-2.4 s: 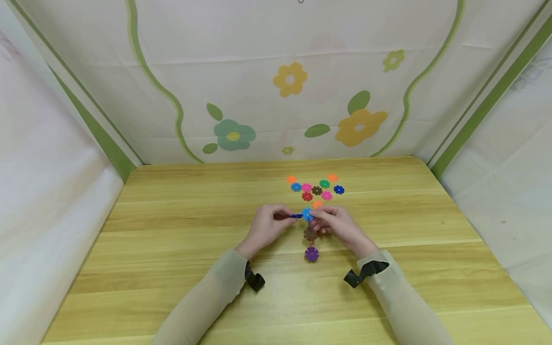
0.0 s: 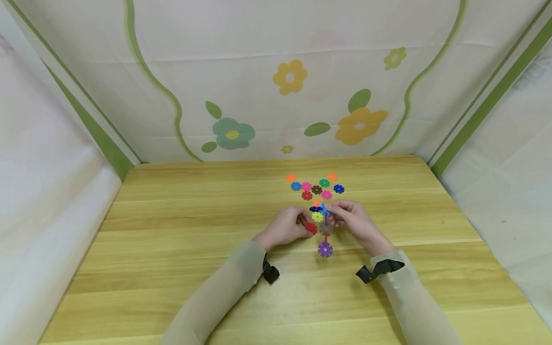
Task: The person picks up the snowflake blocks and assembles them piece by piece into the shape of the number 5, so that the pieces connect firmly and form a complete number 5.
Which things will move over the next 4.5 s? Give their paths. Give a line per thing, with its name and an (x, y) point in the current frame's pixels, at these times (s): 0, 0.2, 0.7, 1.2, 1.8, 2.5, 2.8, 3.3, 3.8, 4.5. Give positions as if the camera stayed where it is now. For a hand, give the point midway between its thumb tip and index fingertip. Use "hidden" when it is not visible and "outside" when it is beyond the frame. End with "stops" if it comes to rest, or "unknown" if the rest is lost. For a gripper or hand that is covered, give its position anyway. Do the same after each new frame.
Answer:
multicolored snowflake block assembly: (325, 229) (325, 230) (322, 231) (318, 231) (312, 235) (312, 236) (310, 237) (310, 236) (309, 239) (315, 243)
dark blue snowflake block: (315, 209) (316, 210) (312, 210) (307, 212) (303, 214) (303, 216) (305, 217) (305, 215) (304, 218) (305, 222)
red snowflake block: (311, 228) (309, 223) (294, 208) (293, 214) (294, 217) (294, 218) (295, 219) (294, 219) (295, 220) (296, 223)
left hand: (313, 233) (310, 229) (296, 213) (295, 216) (295, 218) (296, 219) (297, 219) (297, 220) stops
right hand: (327, 211) (326, 211) (323, 212) (318, 213) (313, 215) (310, 215) (309, 214) (306, 217) (307, 220) (309, 223)

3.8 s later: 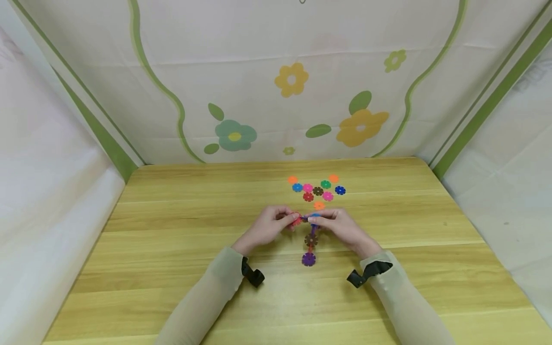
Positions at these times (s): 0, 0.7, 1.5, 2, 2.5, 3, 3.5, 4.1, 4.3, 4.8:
multicolored snowflake block assembly: (310, 240) (316, 244) (315, 236) (316, 235) (322, 234) stops
dark blue snowflake block: (305, 218) (306, 223) (306, 215) (307, 216) (314, 213) (319, 213) stops
red snowflake block: (297, 220) (298, 224) (298, 215) (298, 216) (305, 212) (309, 211) stops
orange snowflake block: (292, 179) (292, 179) (292, 179) (292, 179) (292, 179) (292, 179) (294, 178) (291, 180) (292, 185) (294, 209)
left hand: (298, 221) (300, 224) (297, 218) (300, 217) (298, 195) (294, 178) (293, 178) (292, 183) (293, 188) (293, 211)
right hand: (309, 220) (310, 224) (309, 215) (310, 219) (318, 218) (323, 219) stops

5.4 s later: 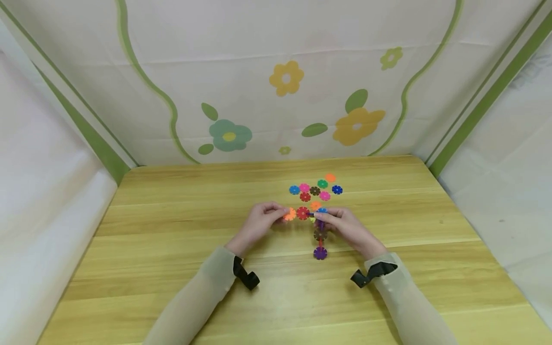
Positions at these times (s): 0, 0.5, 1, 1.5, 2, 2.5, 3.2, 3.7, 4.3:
orange snowflake block: (289, 215) (289, 214) (290, 212) (291, 217) (293, 219) (297, 220) stops
left hand: (288, 213) (288, 211) (287, 215) (289, 219) (292, 223) (296, 223) stops

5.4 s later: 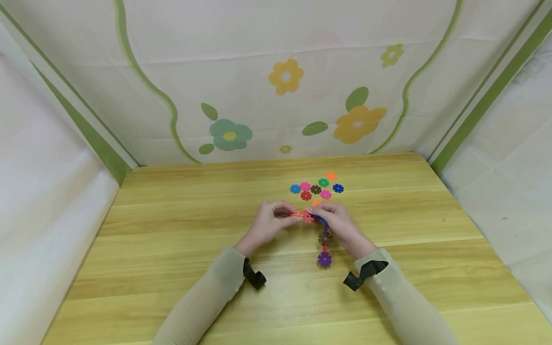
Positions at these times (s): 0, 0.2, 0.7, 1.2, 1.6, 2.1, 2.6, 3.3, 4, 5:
multicolored snowflake block assembly: (325, 239) (322, 239) (324, 237) (322, 243) (325, 243) (325, 243) (326, 242) (333, 237) (338, 236) (330, 238)
dark blue snowflake block: (317, 218) (316, 217) (316, 217) (316, 220) (317, 220) (317, 219) (317, 220) (325, 215) (329, 214) (323, 215)
red snowflake block: (308, 217) (307, 216) (308, 215) (308, 218) (309, 219) (309, 218) (308, 220) (316, 215) (320, 214) (314, 214)
orange snowflake block: (298, 215) (296, 213) (297, 211) (298, 214) (298, 217) (298, 216) (299, 219) (306, 213) (310, 212) (304, 212)
light blue snowflake block: (295, 189) (295, 189) (295, 189) (295, 189) (295, 189) (295, 189) (295, 189) (295, 189) (296, 188) (290, 211)
left hand: (300, 218) (300, 217) (296, 215) (297, 218) (296, 220) (297, 221) (298, 222) (296, 205) (296, 189) (288, 209)
right hand: (310, 212) (307, 214) (309, 214) (308, 216) (309, 217) (310, 215) (308, 216) (317, 210) (321, 209) (316, 209)

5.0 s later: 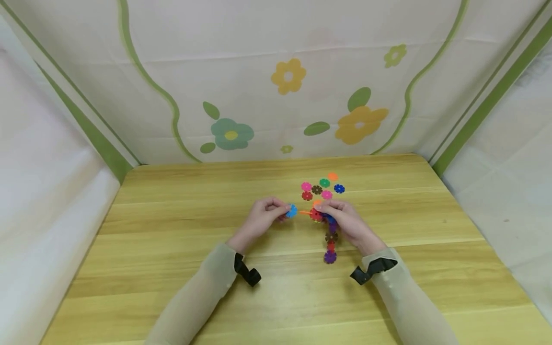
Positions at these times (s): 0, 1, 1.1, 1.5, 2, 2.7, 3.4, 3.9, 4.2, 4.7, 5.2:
multicolored snowflake block assembly: (331, 239) (329, 243) (329, 243) (328, 242) (326, 243) (326, 239) (324, 241) (333, 240) (335, 240) (341, 230) (323, 227)
dark blue snowflake block: (324, 216) hidden hidden hidden hidden hidden hidden hidden (328, 219) (331, 215) (308, 212)
red snowflake block: (316, 215) (312, 221) (312, 221) (311, 221) (309, 221) (311, 217) (310, 218) (322, 215) (320, 218) (321, 216) (299, 217)
orange snowflake block: (305, 212) (303, 216) (303, 216) (303, 217) (300, 218) (301, 215) (303, 214) (313, 209) (310, 217) (301, 220) (291, 222)
light blue snowflake block: (292, 211) (294, 214) (294, 214) (293, 215) (291, 217) (293, 214) (293, 213) (304, 207) (302, 217) (301, 222) (283, 231)
left hand: (289, 210) (292, 212) (292, 213) (290, 215) (290, 215) (290, 213) (291, 211) (295, 193) (302, 193) (315, 219) (295, 224)
right hand: (317, 210) (309, 221) (309, 221) (307, 221) (306, 222) (308, 218) (307, 217) (322, 215) (322, 215) (321, 210) (319, 194)

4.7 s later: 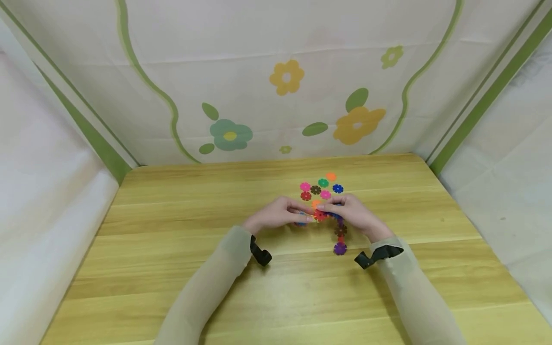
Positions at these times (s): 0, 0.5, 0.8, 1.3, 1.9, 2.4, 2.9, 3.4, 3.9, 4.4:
multicolored snowflake block assembly: (340, 230) (322, 226) (300, 208) (281, 190) (290, 201) (291, 205) (292, 201) (295, 199) (296, 201) (288, 194)
dark blue snowflake block: (329, 215) (307, 212) (281, 200) (263, 195) (272, 201) (273, 206) (275, 202) (279, 200) (279, 201) (272, 202)
red snowflake block: (320, 216) (298, 217) (275, 207) (261, 202) (269, 206) (271, 212) (274, 207) (278, 204) (279, 206) (274, 207)
orange snowflake block: (300, 220) (290, 222) (269, 215) (268, 214) (267, 212) (268, 219) (274, 214) stops
light blue snowflake block: (300, 222) (282, 231) (264, 226) (261, 221) (264, 222) (267, 228) (274, 223) (279, 221) stops
orange snowflake block: hidden (327, 213) (327, 213) (326, 212) (325, 212) (323, 210) (308, 209) (293, 216) stops
left hand: (314, 219) (294, 224) (273, 216) (267, 212) (267, 217) (265, 227) (274, 224) (279, 222) (280, 222) (280, 228)
right hand: (320, 210) (318, 194) (330, 201) (328, 213) (328, 215) (326, 211) (312, 212) (297, 218) (295, 220) (292, 221)

